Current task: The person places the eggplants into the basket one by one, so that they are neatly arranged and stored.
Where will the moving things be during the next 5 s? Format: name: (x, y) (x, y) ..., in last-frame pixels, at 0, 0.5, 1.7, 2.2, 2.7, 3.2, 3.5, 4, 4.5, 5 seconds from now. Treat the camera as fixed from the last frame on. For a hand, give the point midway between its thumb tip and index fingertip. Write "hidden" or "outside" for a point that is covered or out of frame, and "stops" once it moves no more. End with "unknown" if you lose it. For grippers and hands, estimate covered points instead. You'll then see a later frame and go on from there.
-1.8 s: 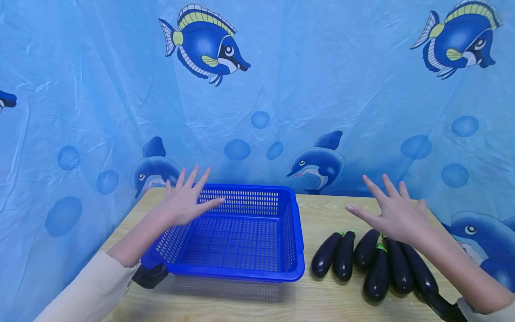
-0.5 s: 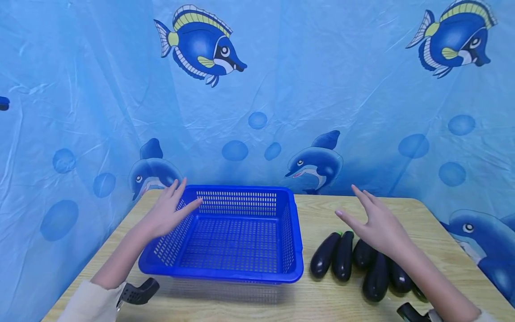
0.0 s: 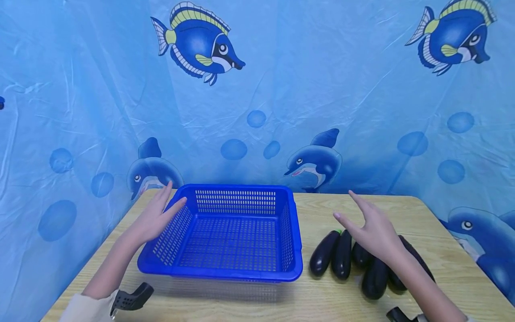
small dark purple eggplant: (323, 253) (323, 253) (323, 253) (320, 251) (314, 249) (314, 249) (314, 250) (315, 247) (317, 242) (317, 240)
left hand: (181, 190) (167, 198) (158, 210) (162, 213) (164, 215) (164, 215) stops
right hand: (347, 203) (341, 209) (330, 225) (322, 230) (312, 236) (312, 237) (312, 237) (315, 234) (317, 228) (317, 227)

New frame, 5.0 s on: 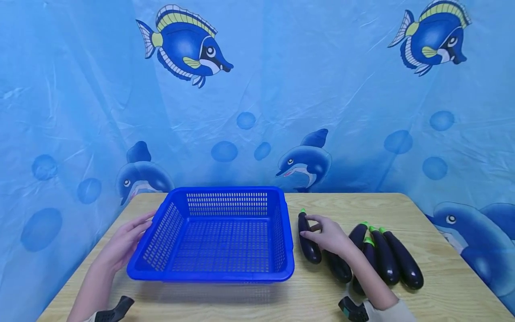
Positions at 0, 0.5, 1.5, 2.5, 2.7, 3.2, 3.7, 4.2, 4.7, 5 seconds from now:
small dark purple eggplant: (309, 239) (309, 235) (308, 225) (299, 215) (296, 214) (284, 211) (271, 206) (256, 203) (244, 202) (236, 202)
right hand: (309, 226) (309, 222) (308, 211) (299, 200) (295, 200) (282, 197) (270, 194) (255, 189) (240, 190) (233, 191)

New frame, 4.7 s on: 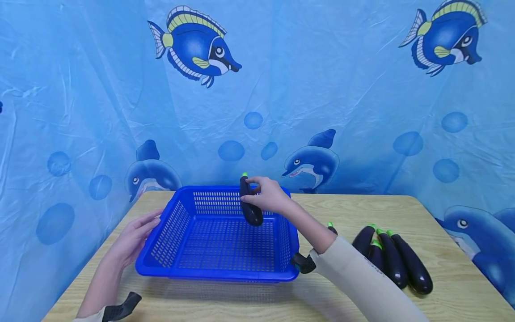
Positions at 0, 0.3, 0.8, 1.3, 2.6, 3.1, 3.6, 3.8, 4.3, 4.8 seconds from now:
small dark purple eggplant: (250, 201) (243, 201) (232, 207) (220, 215) (213, 238) (205, 241) (195, 242) (189, 244) stops
right hand: (247, 190) (239, 191) (227, 197) (214, 206) (209, 230) (204, 231) (199, 232) (196, 235) (196, 234) (200, 226)

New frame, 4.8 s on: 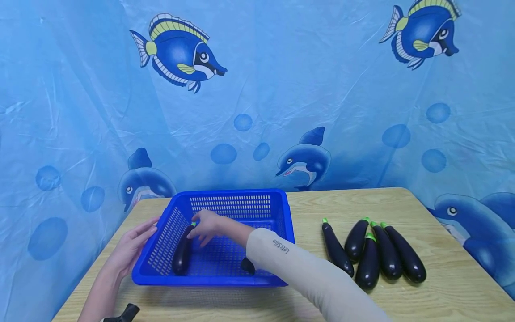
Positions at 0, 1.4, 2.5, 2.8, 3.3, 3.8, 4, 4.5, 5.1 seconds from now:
right hand: (194, 231) (202, 223) (225, 214) (231, 213) (246, 214) (261, 214) (271, 214) (297, 213) (316, 214)

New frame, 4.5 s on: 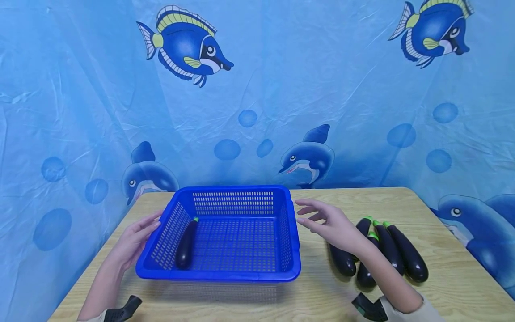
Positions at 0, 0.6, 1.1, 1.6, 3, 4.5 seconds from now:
long dark purple eggplant: (340, 253) (340, 253) (340, 253) (340, 253) (329, 255) (326, 246)
right hand: (301, 210) (320, 212) (330, 210) (332, 217) (322, 241) (324, 231)

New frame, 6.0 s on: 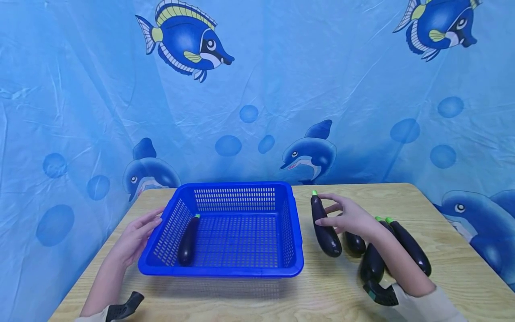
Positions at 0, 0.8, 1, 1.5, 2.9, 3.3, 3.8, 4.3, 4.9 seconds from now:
long dark purple eggplant: (324, 227) (318, 218) (316, 217) (305, 212) (274, 205) (264, 204) (254, 206) (248, 205) (239, 206)
right hand: (323, 208) (316, 200) (313, 199) (301, 194) (270, 188) (260, 188) (252, 192) (246, 191) (237, 193)

